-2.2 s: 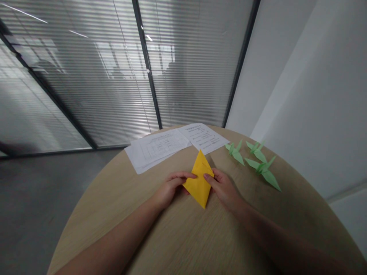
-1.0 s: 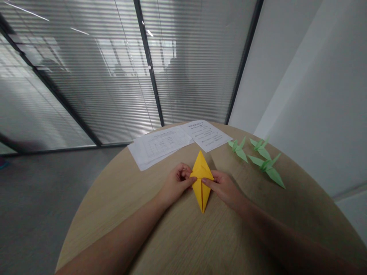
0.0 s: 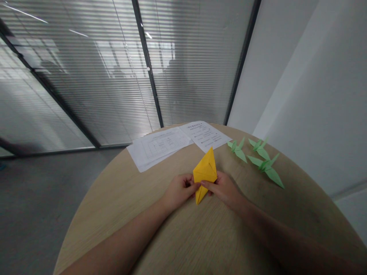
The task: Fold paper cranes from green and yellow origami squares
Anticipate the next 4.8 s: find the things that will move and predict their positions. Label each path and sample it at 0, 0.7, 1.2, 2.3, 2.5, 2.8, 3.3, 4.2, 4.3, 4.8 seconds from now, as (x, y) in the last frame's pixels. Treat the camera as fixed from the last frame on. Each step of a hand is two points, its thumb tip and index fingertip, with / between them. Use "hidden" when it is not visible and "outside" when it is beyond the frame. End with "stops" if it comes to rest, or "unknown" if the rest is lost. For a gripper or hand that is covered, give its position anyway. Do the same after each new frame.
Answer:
yellow folded origami paper: (205, 175) (211, 168) (205, 177) (202, 185) (200, 182) (200, 179) (200, 177) (200, 181) (200, 180) (201, 176)
left hand: (202, 184)/(194, 190) (202, 194)/(199, 199) (190, 172)/(188, 171) (198, 181)/(199, 172) (196, 179)/(198, 174) (195, 178)/(197, 178) (198, 179)/(196, 176) (201, 182)/(201, 184) (201, 181)/(201, 185) (196, 174)/(197, 183)
right hand: (200, 182)/(202, 181) (210, 167)/(208, 174) (202, 174)/(205, 181) (202, 181)/(202, 171) (203, 180)/(202, 174) (204, 179)/(201, 178) (208, 178)/(202, 176) (199, 181)/(200, 183) (199, 180)/(199, 183) (203, 175)/(200, 180)

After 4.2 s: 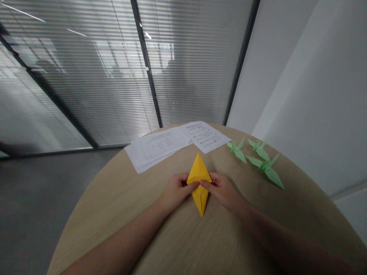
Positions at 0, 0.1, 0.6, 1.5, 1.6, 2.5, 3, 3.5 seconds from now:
yellow folded origami paper: (200, 182) (199, 181) (200, 177) (198, 174) stops
left hand: (200, 183)/(201, 185) (200, 182)/(200, 186) (196, 176)/(196, 184) (191, 170)/(190, 172) (190, 170)/(187, 167) (189, 175)/(193, 175) (188, 172)/(192, 169) (195, 179)/(193, 167)
right hand: (199, 182)/(199, 184) (199, 181)/(199, 184) (202, 176)/(199, 181) (204, 175)/(200, 178) (204, 174)/(200, 178) (208, 171)/(211, 184) (205, 176)/(205, 166) (203, 180)/(204, 170)

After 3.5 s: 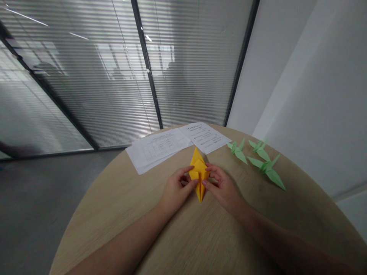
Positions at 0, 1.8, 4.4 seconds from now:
yellow folded origami paper: (199, 173) (199, 175) (211, 186)
left hand: (196, 180)/(194, 168) (189, 182)/(192, 167) (202, 187)/(210, 177)

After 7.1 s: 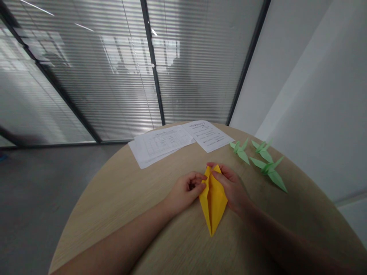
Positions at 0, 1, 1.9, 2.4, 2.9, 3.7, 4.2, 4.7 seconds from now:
yellow folded origami paper: (213, 196) (216, 193) (213, 195) (207, 189) (199, 183) (200, 205) (195, 199) (194, 192)
left hand: (207, 185)/(207, 182) (210, 189)/(205, 189) (207, 184)/(204, 186) (207, 185)/(205, 173) (197, 172)/(200, 175) (198, 172)/(196, 185) (192, 168)/(192, 178) (198, 185)/(198, 171)
right hand: (211, 172)/(209, 166) (216, 167)/(213, 164) (209, 178)/(209, 173) (217, 168)/(218, 156) (208, 173)/(206, 162) (203, 180)/(196, 174) (197, 194)/(196, 170) (199, 190)/(196, 169)

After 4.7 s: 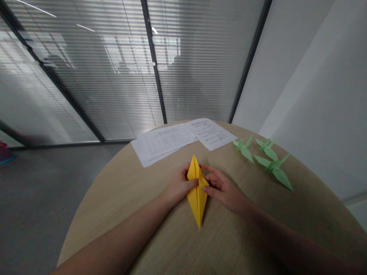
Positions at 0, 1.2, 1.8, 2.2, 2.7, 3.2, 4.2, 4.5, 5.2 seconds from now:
yellow folded origami paper: (197, 190) (196, 188) (197, 188) (199, 192) (198, 192) (195, 193) (207, 178) (208, 180) (204, 197)
left hand: (201, 183)/(200, 169) (201, 175)/(198, 171) (199, 170)/(198, 172) (204, 177)/(201, 175) (197, 167)/(198, 178) (197, 167)/(195, 179) (202, 171)/(199, 189) (203, 174)/(202, 188) (193, 165)/(191, 174)
right hand: (201, 188)/(199, 167) (202, 183)/(195, 168) (205, 179)/(197, 172) (204, 177)/(196, 179) (201, 185)/(198, 168) (199, 188)/(197, 181) (205, 178)/(204, 177) (205, 178)/(204, 181) (201, 195)/(200, 196)

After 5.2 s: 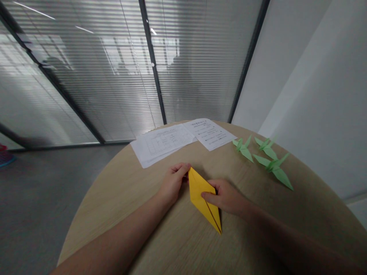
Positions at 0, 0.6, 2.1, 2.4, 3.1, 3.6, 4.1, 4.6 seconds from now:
yellow folded origami paper: (204, 198) (211, 172) hidden (217, 169) (204, 172) (203, 173) (205, 177) (206, 180)
left hand: (192, 165)/(191, 174) (205, 179)/(202, 188) (212, 195)/(205, 203) (202, 175)/(202, 188) (199, 171)/(191, 168) (199, 171)/(192, 170) (201, 174)/(194, 174) (201, 177)/(194, 179)
right hand: (201, 196)/(200, 197) (209, 173)/(211, 180) unknown

